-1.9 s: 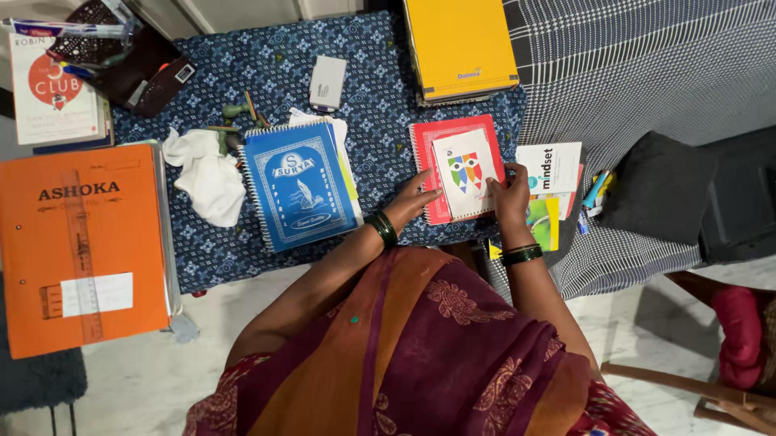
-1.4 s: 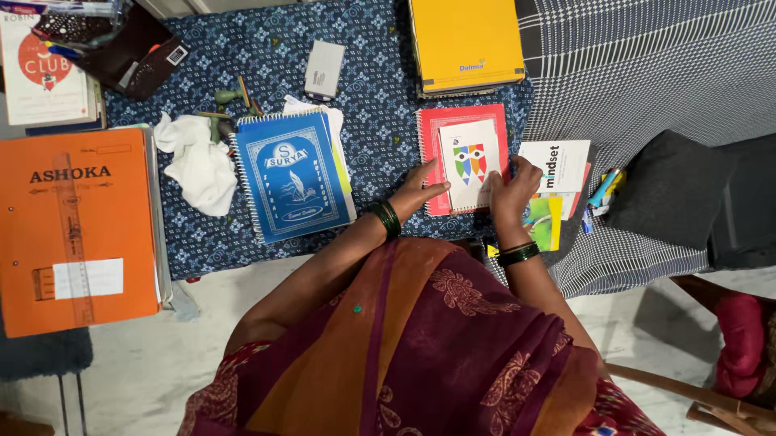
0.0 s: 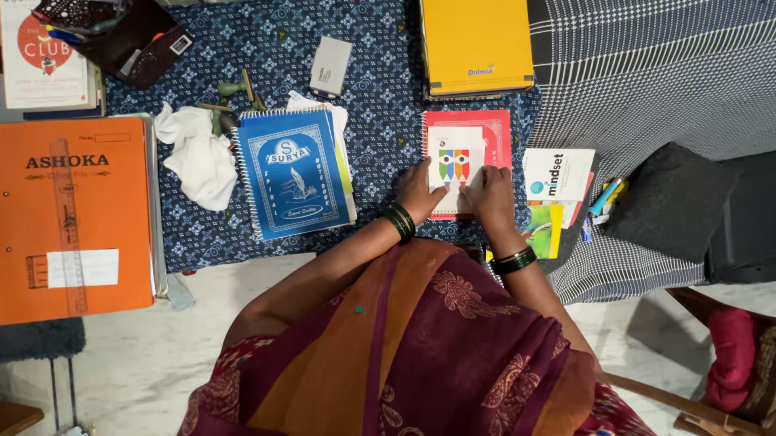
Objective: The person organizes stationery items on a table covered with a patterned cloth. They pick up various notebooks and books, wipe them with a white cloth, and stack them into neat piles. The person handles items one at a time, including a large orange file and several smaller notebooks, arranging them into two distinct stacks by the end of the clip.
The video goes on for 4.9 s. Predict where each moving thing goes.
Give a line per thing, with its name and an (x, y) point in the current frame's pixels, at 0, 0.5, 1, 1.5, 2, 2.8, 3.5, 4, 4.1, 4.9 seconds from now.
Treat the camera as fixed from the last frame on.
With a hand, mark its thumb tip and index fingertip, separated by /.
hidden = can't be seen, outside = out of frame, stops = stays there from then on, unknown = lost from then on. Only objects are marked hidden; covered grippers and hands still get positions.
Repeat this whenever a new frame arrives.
small white notepad with colorful pencil-owl cover: (457, 170) (424, 168) (425, 131) (468, 63) (455, 37) stops
light blue side-spiral Surya notebook: (293, 173) (293, 173) (293, 173) (293, 173) (293, 173) (293, 173) (289, 169) (295, 167) (298, 164) (394, 173)
left hand: (444, 189)/(427, 159) (416, 175)/(411, 164) (413, 150)/(412, 132) (435, 115)/(434, 101) (436, 100)/(429, 95) (294, 139)/(290, 139) (252, 180)/(246, 173) (267, 179)/(250, 166) (270, 179)/(250, 162) (345, 197)/(342, 178)
right hand: (464, 191)/(483, 173) (440, 185)/(446, 174) (459, 150)/(461, 129) (496, 86)/(496, 70) (505, 106)/(514, 97) (415, 146)/(413, 141) (359, 195)/(353, 189) (365, 202)/(358, 192) (366, 199)/(362, 190) (396, 174)/(392, 167)

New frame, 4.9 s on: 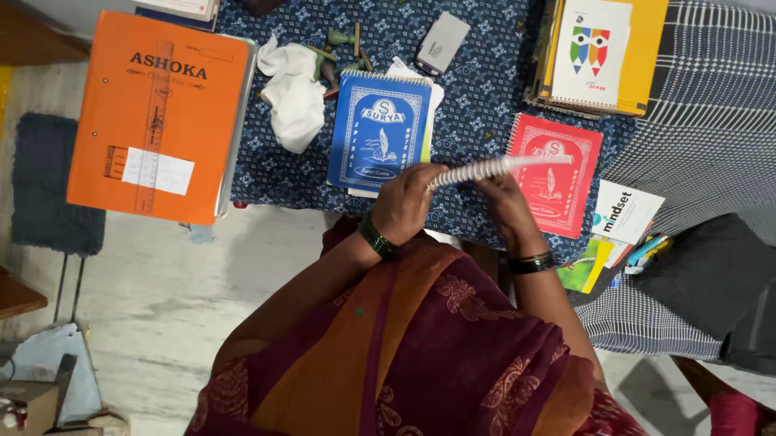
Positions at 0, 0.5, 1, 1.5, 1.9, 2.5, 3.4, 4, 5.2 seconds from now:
light blue side-spiral Surya notebook: (491, 173) (517, 178) (538, 183) (534, 180) (539, 178) (551, 175) stops
dark blue top-spiral Surya notebook: (381, 133) (381, 133) (381, 133) (381, 133) (381, 133) (381, 133) (381, 131) (380, 133) (437, 136)
left hand: (430, 183)/(439, 163) (473, 183)/(466, 160) (497, 191)/(498, 158) (490, 184)/(489, 153) (470, 172)/(466, 150) (379, 146)/(369, 128) (360, 151)/(347, 129) (352, 141)/(329, 116) (386, 143)/(384, 140)
right hand: (474, 176)/(470, 168) (547, 205)/(541, 199) (562, 207)/(566, 203) (559, 204)/(577, 200) (570, 187)/(587, 192) (441, 174)/(447, 160) (417, 176)/(423, 154) (414, 177)/(422, 160) (457, 171)/(456, 164)

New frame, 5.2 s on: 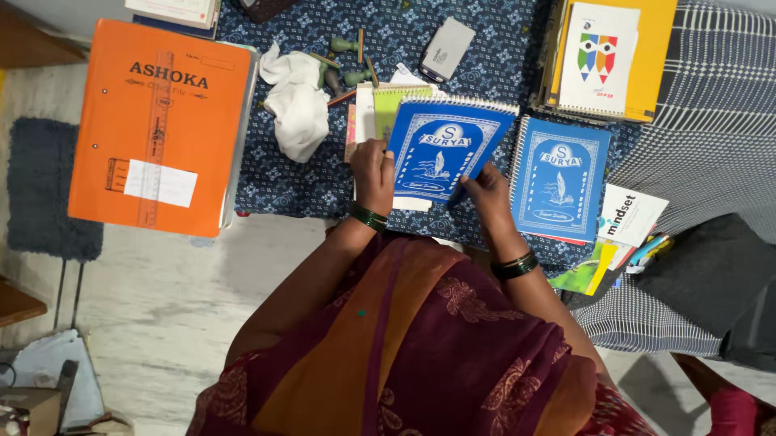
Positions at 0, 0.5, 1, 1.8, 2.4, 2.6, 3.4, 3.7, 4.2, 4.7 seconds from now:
dark blue top-spiral Surya notebook: (444, 148) (472, 155) (501, 166) (535, 197) (544, 193) (546, 193) (551, 192) stops
left hand: (390, 152)/(389, 149) (413, 157)/(412, 152) (442, 163)/(440, 162) (481, 188)/(481, 177) (487, 189)/(487, 179) (487, 189)/(487, 176) (492, 187)/(492, 170) (492, 188)/(492, 171) (490, 187)/(490, 161) (488, 186)/(488, 158)
right hand: (462, 178)/(461, 171) (485, 183)/(485, 175) (512, 196)/(514, 186) (552, 216)/(557, 206) (560, 213)/(570, 199) (561, 213)/(574, 198) (566, 213)/(578, 198) (566, 214)/(580, 198) (559, 216)/(582, 197) (555, 219)/(579, 202)

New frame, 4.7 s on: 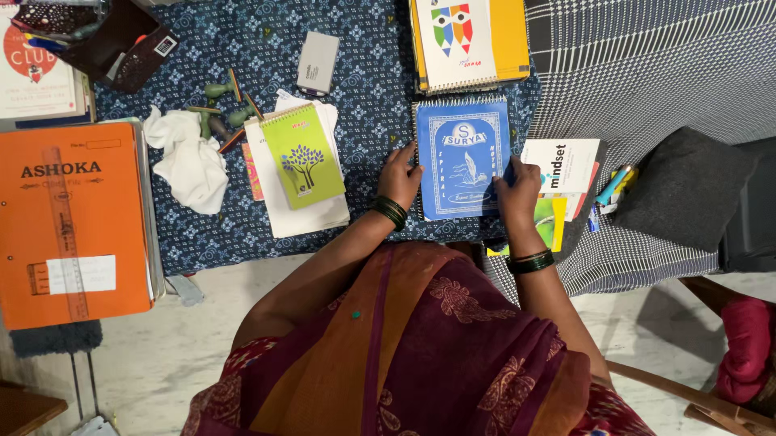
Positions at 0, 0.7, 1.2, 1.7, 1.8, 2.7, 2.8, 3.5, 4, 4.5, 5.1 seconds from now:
green notepad with tree cover: (302, 156) (302, 156) (302, 156) (295, 153) (294, 151) (310, 147) (313, 149) (344, 147) (382, 119) (425, 101) (452, 64)
left hand: (421, 168)/(413, 141) (409, 172)/(405, 148) (379, 172)/(376, 151) (345, 176)/(337, 158) (338, 176)/(328, 158) (336, 179)/(313, 156) (336, 180)/(316, 157) (347, 177)/(335, 159) (374, 164)/(367, 146) (405, 147)/(402, 127) (432, 118)/(423, 92)
right hand: (496, 180)/(514, 157) (483, 171)/(501, 148) (432, 173)/(436, 150) (379, 185)/(378, 162) (373, 186)/(371, 162) (365, 186)/(362, 159) (368, 183)/(366, 157) (388, 167)/(388, 162) (417, 151)/(416, 145) (453, 139)/(452, 133) (484, 121)/(501, 106)

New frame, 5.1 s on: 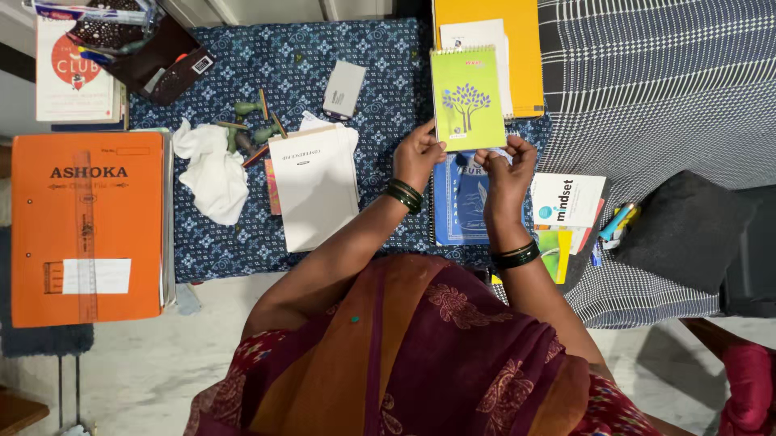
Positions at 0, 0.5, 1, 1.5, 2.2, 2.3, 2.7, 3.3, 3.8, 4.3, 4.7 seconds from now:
green notepad with tree cover: (468, 98) (474, 73) (467, 79) stops
white conference pad: (314, 188) (314, 188) (314, 188) (314, 188) (314, 189) (316, 188) (325, 188) (332, 191) (332, 190) (364, 189) (384, 201)
left hand: (443, 145)/(436, 120) (448, 128)/(439, 102) (423, 151)/(421, 136) (367, 175)/(368, 167) (318, 195)/(308, 184) (317, 196)/(300, 183) (319, 197)/(296, 183) (335, 201)/(318, 187) (323, 197)/(301, 181) (350, 193)/(338, 173) (372, 199)/(357, 185)
right hand: (494, 151)/(510, 138) (494, 147)/(506, 125) (476, 159)/(485, 141) (421, 176)/(417, 167) (385, 201)/(380, 187) (381, 204)/(378, 187) (380, 209)/(379, 191) (378, 212)/(380, 185) (383, 213)/(381, 187) (409, 197)/(405, 176) (424, 195)/(420, 184)

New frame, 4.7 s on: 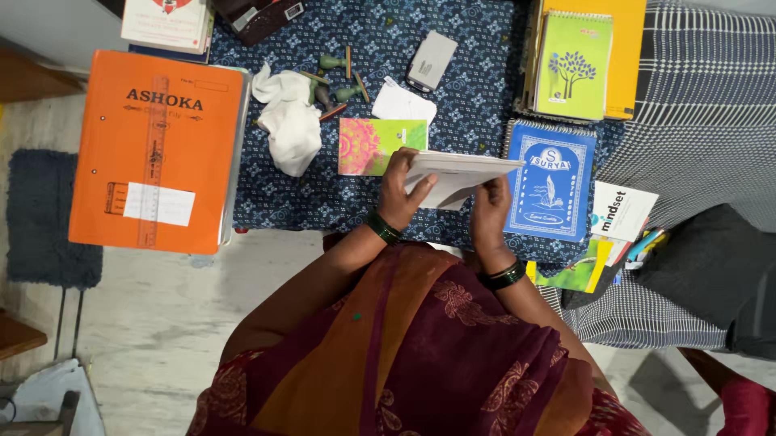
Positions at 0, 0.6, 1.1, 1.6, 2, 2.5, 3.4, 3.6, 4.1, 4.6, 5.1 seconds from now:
white conference pad: (455, 177) (448, 167) (467, 163) (499, 190) (515, 198) (529, 194) (530, 191) (528, 191) (536, 192) stops
left hand: (434, 175)/(421, 159) (421, 172)/(416, 160) (438, 173)/(429, 163) (466, 193)/(458, 193) (486, 195)/(479, 191) (492, 195)/(487, 189) (491, 191)/(485, 183) (491, 188)/(484, 182) (462, 176)/(462, 175) (399, 162)/(396, 158) (367, 164)/(344, 144)
right hand: (479, 183)/(477, 171) (470, 189)/(471, 172) (491, 190)/(501, 169) (525, 213)/(538, 191) (537, 215)/(552, 196) (549, 207)/(565, 190) (544, 204)/(562, 190) (540, 205)/(561, 189) (518, 193)/(529, 171) (441, 196)/(438, 181) (421, 191)/(423, 174)

